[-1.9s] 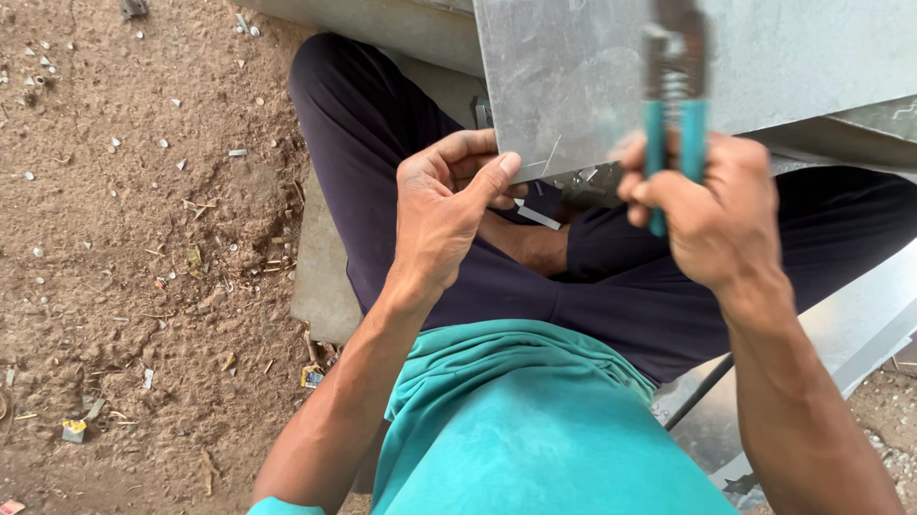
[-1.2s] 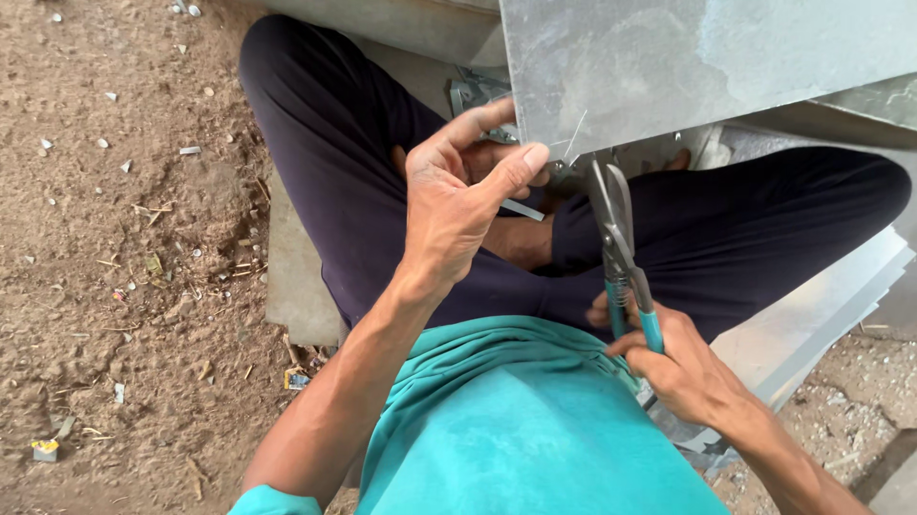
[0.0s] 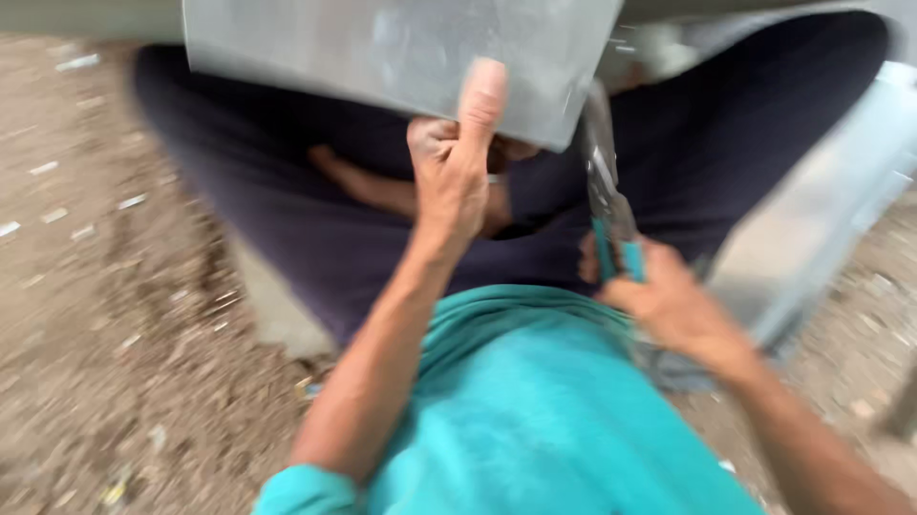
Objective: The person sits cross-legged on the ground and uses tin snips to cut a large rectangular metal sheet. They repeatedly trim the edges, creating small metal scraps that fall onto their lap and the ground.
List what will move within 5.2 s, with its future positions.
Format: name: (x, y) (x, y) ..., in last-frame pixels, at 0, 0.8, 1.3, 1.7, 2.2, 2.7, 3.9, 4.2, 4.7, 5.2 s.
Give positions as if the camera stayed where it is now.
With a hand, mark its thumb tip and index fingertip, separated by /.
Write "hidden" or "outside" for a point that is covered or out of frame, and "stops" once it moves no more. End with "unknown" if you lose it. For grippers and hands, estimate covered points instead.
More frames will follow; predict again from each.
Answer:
tin snips with teal handles: (609, 200) (591, 196) (577, 217) (632, 214) (603, 184) (567, 227) (594, 228) (568, 240) (487, 225) (504, 217)
rectangular metal sheet: (401, 50) (403, 89) (349, 59) (408, 45) (427, 71) (410, 73) (417, 80) (395, 75) (554, 52) (579, 11)
left hand: (496, 80)/(492, 153) (565, 127)/(571, 109) (556, 105)/(549, 112) (515, 72)/(532, 82) (603, 118)/(603, 105) (520, 84)/(509, 91) (490, 179)/(477, 172) (465, 179)/(454, 151) (391, 171)/(388, 147) (402, 176)/(368, 147)
right hand: (602, 289)/(586, 253) (566, 287)/(552, 271) (588, 296)/(582, 290) (599, 309)/(578, 275) (569, 283)/(554, 263) (559, 326)/(540, 300) (613, 314)/(593, 281) (590, 321)/(569, 289) (522, 323)/(494, 279) (540, 285)/(536, 284)

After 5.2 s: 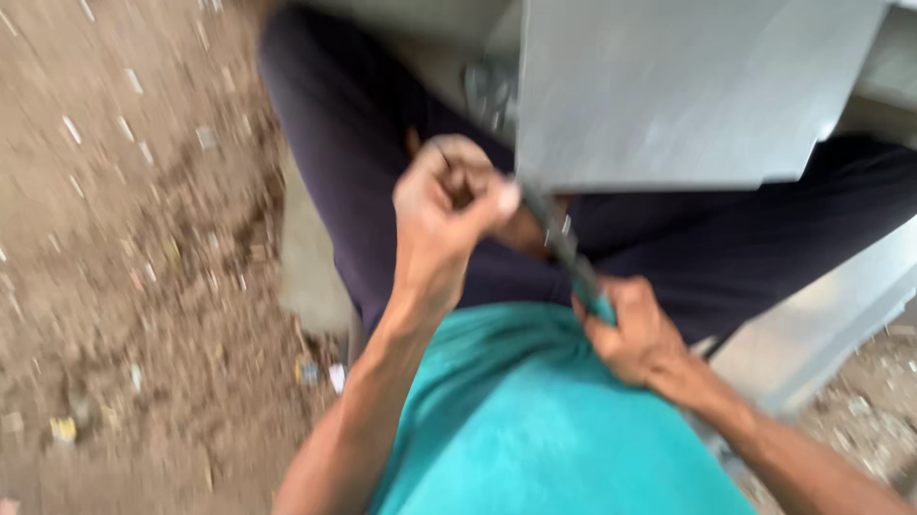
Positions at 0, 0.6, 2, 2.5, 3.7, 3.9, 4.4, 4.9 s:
tin snips with teal handles: (566, 255) (575, 263) (563, 247) (597, 258) (553, 255) (579, 263) (612, 258) (621, 252)
rectangular metal sheet: (681, 89) outside (783, 338) stops
rectangular metal sheet: hidden outside outside (848, 12) (571, 76) (577, 83) (536, 97) (537, 103)
left hand: (508, 195)/(481, 166) (494, 119)/(533, 74) (701, 321)/(706, 316) (586, 20)/outside (476, 78)/(458, 143) (473, 87)/(483, 148) (606, 174)/(608, 166) (602, 191)/(602, 180)
right hand: (593, 322)/(586, 322) (570, 336)/(562, 333) (548, 329)/(539, 330) (581, 323)/(569, 316) (558, 328)/(549, 326) (596, 324)/(591, 319) (582, 349)/(570, 292) (590, 333)/(577, 313)

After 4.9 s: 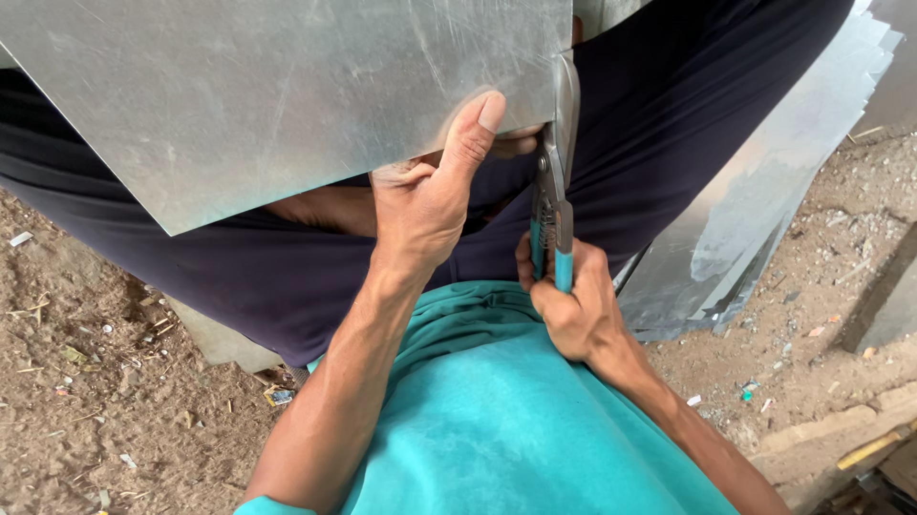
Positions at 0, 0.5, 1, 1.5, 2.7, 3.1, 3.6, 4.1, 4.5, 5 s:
tin snips with teal handles: (555, 179) (559, 188) (571, 192) (556, 179) (451, 201) (561, 220) (531, 228) (503, 228) (449, 214) (525, 232)
rectangular metal sheet: (301, 89) (212, 68) (317, 55) (350, 63) (273, 92) (332, 82) (317, 64) (450, 39) (491, 42) (491, 3)
left hand: (493, 130)/(494, 106) (484, 78)/(469, 74) (458, 96)/(455, 75) (530, 91)/(522, 67) (278, 229)/(221, 162) (415, 205)/(420, 182) (403, 180)/(405, 186) (278, 186)/(270, 158) (326, 183)/(269, 173) (263, 19)/(276, 100)
right hand: (543, 293)/(525, 269) (580, 264)/(572, 257) (547, 307)/(517, 262) (532, 279)/(516, 270) (518, 282)/(501, 252) (592, 296)/(587, 287) (586, 312)/(561, 275) (551, 318)/(518, 274) (509, 307)/(478, 276) (560, 304)/(557, 297)

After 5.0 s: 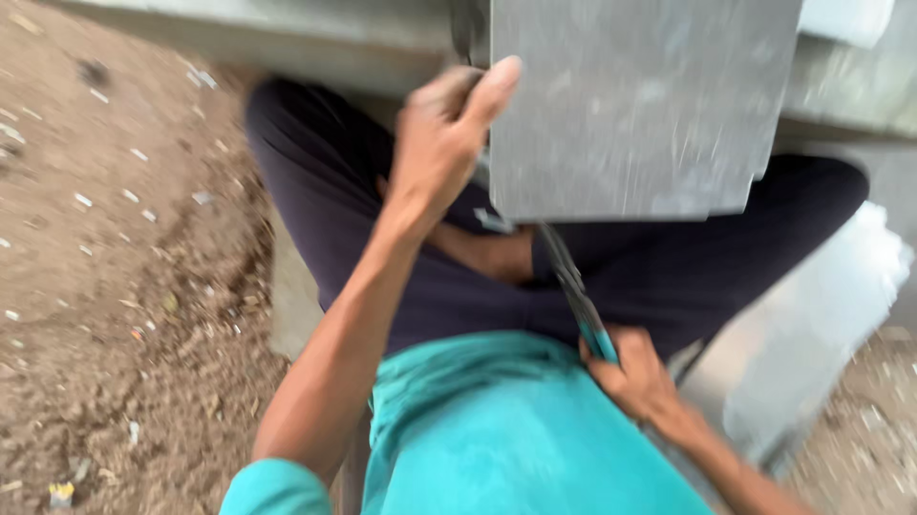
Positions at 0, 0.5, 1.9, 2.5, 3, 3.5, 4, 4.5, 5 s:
tin snips with teal handles: (576, 293) (602, 270) (593, 235) (624, 274) (631, 283) (587, 246) (581, 248) (599, 280) (628, 250)
rectangular metal sheet: (638, 107) outside (638, 84) (643, 18) (605, 68) (649, 102) (615, 124) (612, 123) (512, 69)
left hand: (502, 72)/(473, 121) (526, 87)/(534, 84) (466, 182)/(409, 185) outside (599, 118)/(603, 139) (544, 158)/(549, 144) (545, 173)/(550, 158) (557, 37)/(539, 103) (650, 162)/(640, 153)
right hand: (592, 362)/(589, 357) (589, 351)/(582, 346) (651, 305)/(647, 300) (652, 344)/(648, 342) (647, 347)/(642, 347) (583, 336)/(566, 313) (580, 332)/(566, 318) (600, 346)/(588, 337) (606, 332)/(587, 302)

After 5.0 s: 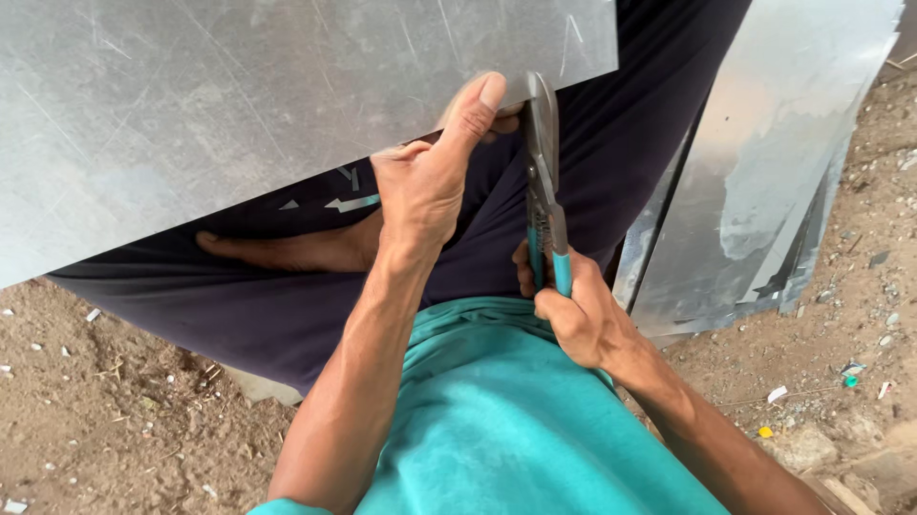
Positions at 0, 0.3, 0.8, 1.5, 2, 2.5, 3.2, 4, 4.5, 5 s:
tin snips with teal handles: (545, 193) (554, 183) (537, 244) (436, 223) (411, 225) (477, 207) (532, 166) (541, 232) (518, 191) (536, 227)
rectangular metal sheet: (272, 93) (274, 106) (249, 174) (240, 145) (256, 138) (260, 123) (210, 65) (223, 74) (209, 101) (155, 125)
left hand: (498, 101)/(494, 83) (488, 108)/(488, 87) (207, 203)/(218, 199) (259, 249)/(274, 242) (275, 253)/(292, 251) (257, 234)/(231, 234) (495, 99)/(492, 80) (475, 115)/(464, 91) (467, 130)/(459, 118) (450, 150)/(431, 124)
right hand: (550, 303)/(527, 268) (561, 289)/(545, 275) (576, 326)/(537, 274) (491, 292)/(462, 260) (475, 295)/(454, 276) (536, 259)/(537, 256) (516, 287)/(483, 236) (547, 322)/(516, 272) (535, 293)/(511, 263) (562, 311)/(537, 285)

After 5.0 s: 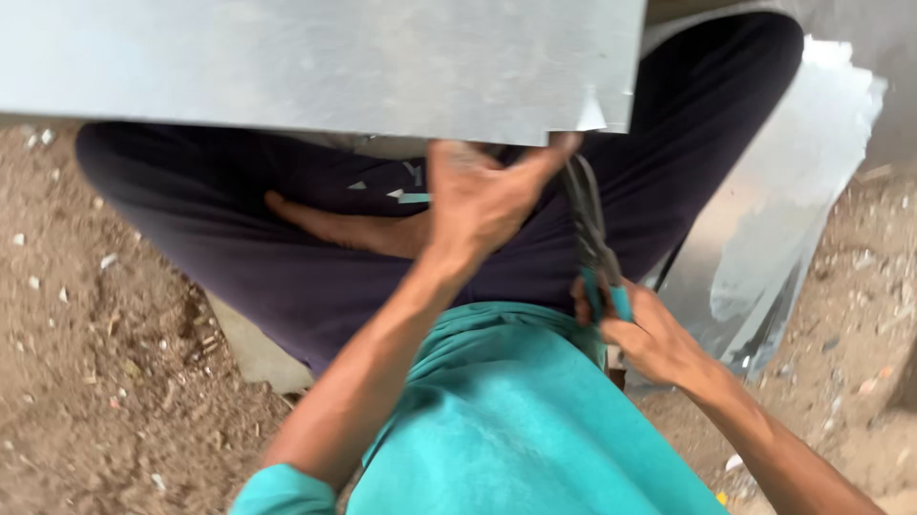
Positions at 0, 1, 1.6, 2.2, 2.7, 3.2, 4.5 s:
tin snips with teal handles: (595, 246) (621, 231) (636, 231) (635, 172) (658, 229) (547, 235) (590, 215)
rectangular metal sheet: (330, 64) (394, 7) (409, 6) (428, 47) outside outside (798, 216)
left hand: (581, 142)/(559, 121) (525, 108)/(512, 95) (528, 123)/(540, 120) (516, 158)/(467, 129) (501, 92)/(514, 99) outside outside
right hand: (608, 328)/(583, 301) (634, 316)/(608, 295) (667, 317)/(634, 285) (708, 238)/(684, 220) (696, 285)/(695, 274) (571, 310)/(564, 312) (593, 288)/(573, 284)

